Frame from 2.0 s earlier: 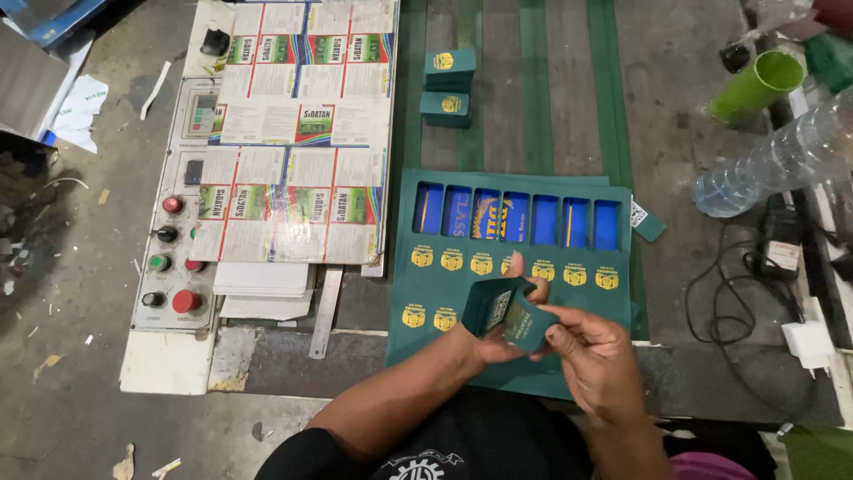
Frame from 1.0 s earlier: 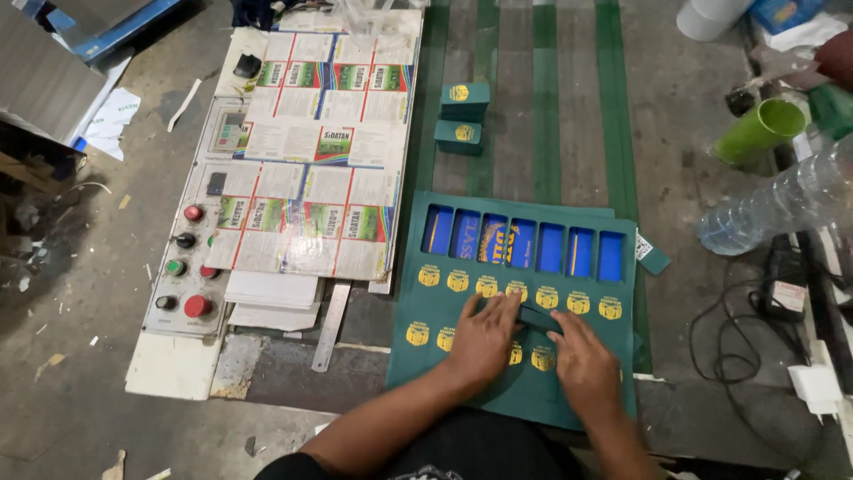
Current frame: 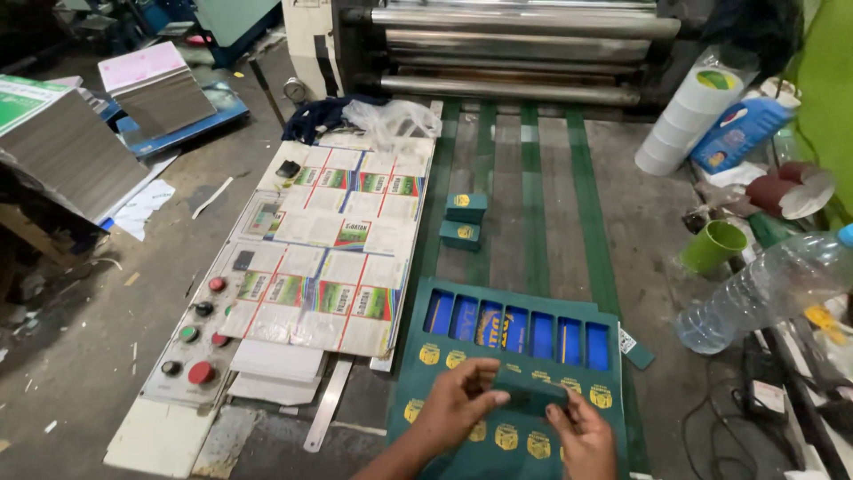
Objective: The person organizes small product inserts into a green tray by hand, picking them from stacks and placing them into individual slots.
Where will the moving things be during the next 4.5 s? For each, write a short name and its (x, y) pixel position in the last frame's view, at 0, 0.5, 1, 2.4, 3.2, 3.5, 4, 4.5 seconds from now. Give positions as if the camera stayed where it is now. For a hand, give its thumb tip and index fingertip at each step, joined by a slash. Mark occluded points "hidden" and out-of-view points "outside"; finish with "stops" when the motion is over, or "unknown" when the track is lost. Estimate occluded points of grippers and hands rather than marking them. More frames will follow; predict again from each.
bunch of green cards with yellow logo: (530, 389) (442, 260) (465, 232) stops
left hand: (505, 398)/(502, 370) (443, 256)/(437, 250) (453, 228)/(444, 228) (452, 226)/(445, 229) (444, 218)/(444, 216) (455, 215)/(440, 212) (433, 372)/(413, 340) (435, 384)/(418, 343)
right hand: (551, 409)/(553, 386) (514, 389)/(529, 358) (515, 394)/(523, 372) (516, 387)/(520, 376) (516, 387)/(519, 378) (518, 381)/(521, 375) (517, 383)/(518, 372) (480, 321)/(484, 314)

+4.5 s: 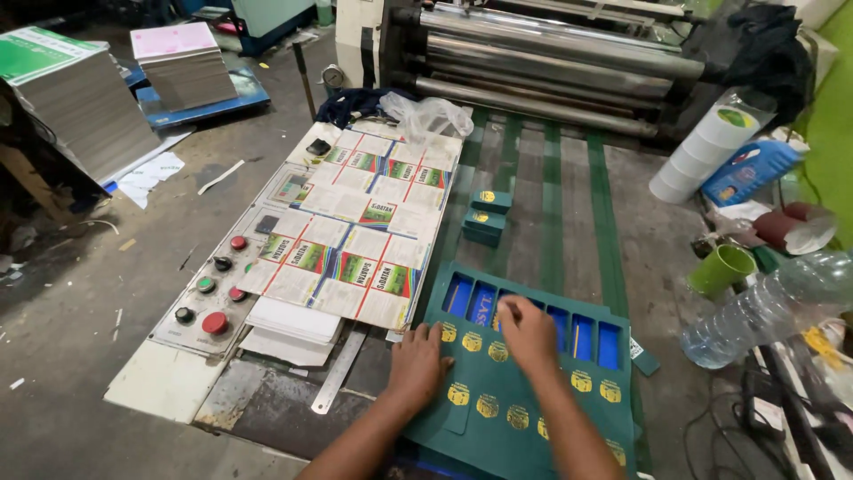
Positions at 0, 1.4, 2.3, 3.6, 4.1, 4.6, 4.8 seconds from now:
left hand: (450, 362)/(437, 322) (444, 291)/(430, 313) (449, 294)/(456, 317) (448, 290)/(461, 307) (450, 292)/(461, 309) (448, 293)/(458, 311) (446, 296)/(455, 314)
right hand: (501, 305)/(504, 300) (475, 308)/(476, 305) (472, 310)/(473, 308) (476, 303)/(472, 302) (443, 320)/(459, 307) (441, 327)/(447, 309) (434, 344)/(440, 325)

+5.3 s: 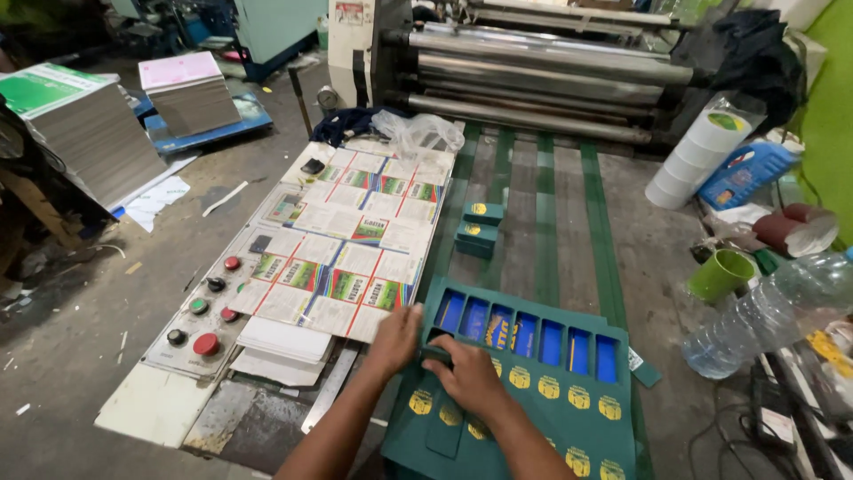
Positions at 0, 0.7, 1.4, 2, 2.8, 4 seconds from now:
bunch of green cards with yellow logo: (436, 357) (428, 367) (425, 380) (432, 372) (534, 423) (532, 430)
left hand: (423, 312)/(422, 326) (442, 442)/(429, 400) (444, 447)/(441, 409) (442, 447)/(443, 408) (518, 433)/(516, 401) (512, 447)/(508, 396)
right hand: (425, 362)/(433, 345) (421, 369)/(429, 352) (429, 386)/(430, 366) (449, 377)/(444, 360) (541, 432)/(541, 414) (554, 450)/(551, 408)

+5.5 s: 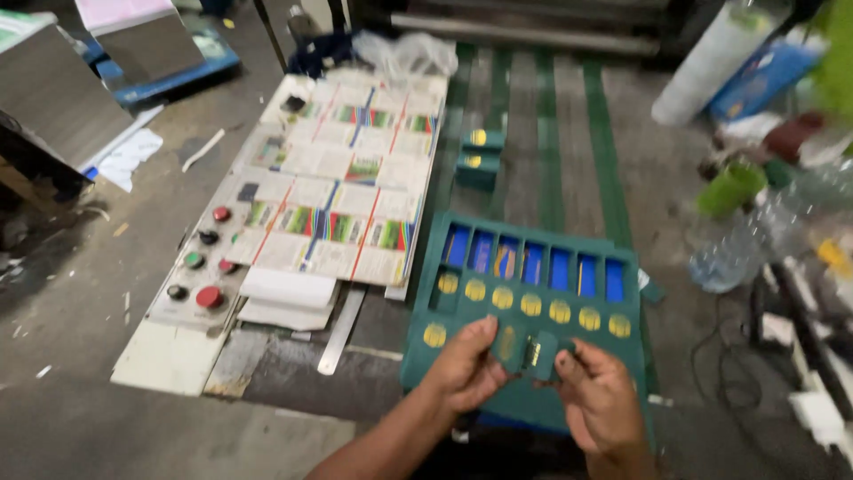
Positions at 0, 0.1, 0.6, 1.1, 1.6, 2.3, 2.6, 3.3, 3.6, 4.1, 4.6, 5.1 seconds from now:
bunch of green cards with yellow logo: (529, 353) (522, 358) (507, 363) (497, 369) (492, 378) (487, 381) (495, 382) (559, 364) (556, 371) (555, 367) (571, 371) (594, 392)
left hand: (491, 319)/(518, 324) (488, 323)/(521, 333) (484, 329)/(505, 332) (481, 331)/(511, 348) (494, 340)/(508, 357) (495, 342)/(506, 363) (505, 341)/(508, 361) (525, 361)/(530, 352) (534, 370)/(544, 364) (525, 350)/(539, 353) (533, 357)/(552, 369) (564, 380)/(573, 380)
right hand: (566, 354)/(547, 345) (560, 362)/(542, 354) (548, 372)/(532, 352) (549, 380)/(525, 361) (550, 394)/(532, 379) (545, 400)/(536, 390) (552, 390)/(533, 387) (594, 358)/(572, 342) (593, 360)/(565, 345) (579, 376)/(557, 348) (587, 384)/(561, 369) (581, 398)/(557, 368)

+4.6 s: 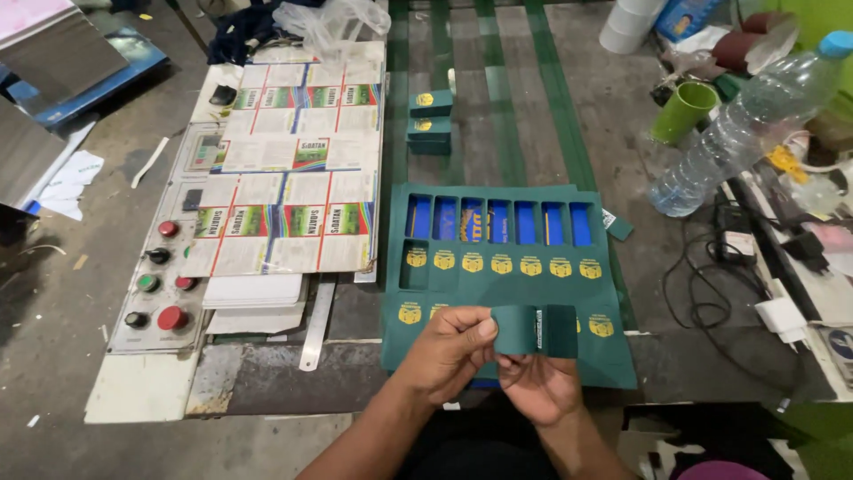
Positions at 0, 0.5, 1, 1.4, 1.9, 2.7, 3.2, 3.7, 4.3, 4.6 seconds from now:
bunch of green cards with yellow logo: (533, 331) (558, 347) (546, 347) (519, 311) (501, 302) (492, 309) (410, 186) (425, 163) (465, 224) (491, 247)
left hand: (491, 324)/(511, 333) (524, 342)/(533, 339) (518, 344)/(526, 339) (492, 317)/(474, 318) (473, 311)/(462, 287) (480, 343)/(469, 312) (419, 216)/(401, 190) (431, 186)/(412, 157) (469, 215)/(477, 221) (497, 241)/(510, 247)
right hand: (553, 339)/(527, 328) (549, 354)/(524, 328) (553, 347)/(525, 329) (545, 313)/(541, 292) (526, 316)/(529, 292) (511, 310)/(511, 288) (521, 274)/(523, 257) (520, 275)/(521, 260) (523, 268)/(526, 250) (511, 283)/(516, 246)

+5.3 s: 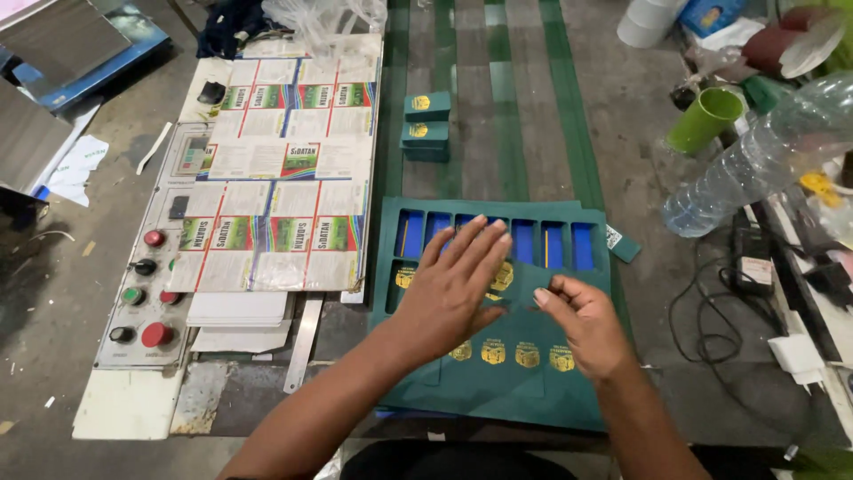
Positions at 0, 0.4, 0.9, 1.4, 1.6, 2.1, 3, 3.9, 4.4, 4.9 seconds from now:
bunch of green cards with yellow logo: (517, 284) (512, 299) (428, 152) (431, 126) (434, 124) (434, 123) (431, 127) (423, 119) stops
left hand: (502, 312)/(501, 232) (487, 317)/(496, 278) (426, 175)/(421, 142) (422, 147)/(427, 115) (424, 149)/(429, 117) (425, 146)/(429, 114) (425, 145)/(427, 111) (510, 158)/(495, 152) unknown
right hand: (541, 293)/(538, 295) (525, 311)/(528, 309) (510, 281)/(509, 269) (509, 285)/(507, 273) (507, 285)/(505, 276) (507, 284)/(505, 276) (507, 285)/(506, 275) (509, 281)/(509, 276) (508, 276)/(507, 269) (504, 280)/(501, 275)

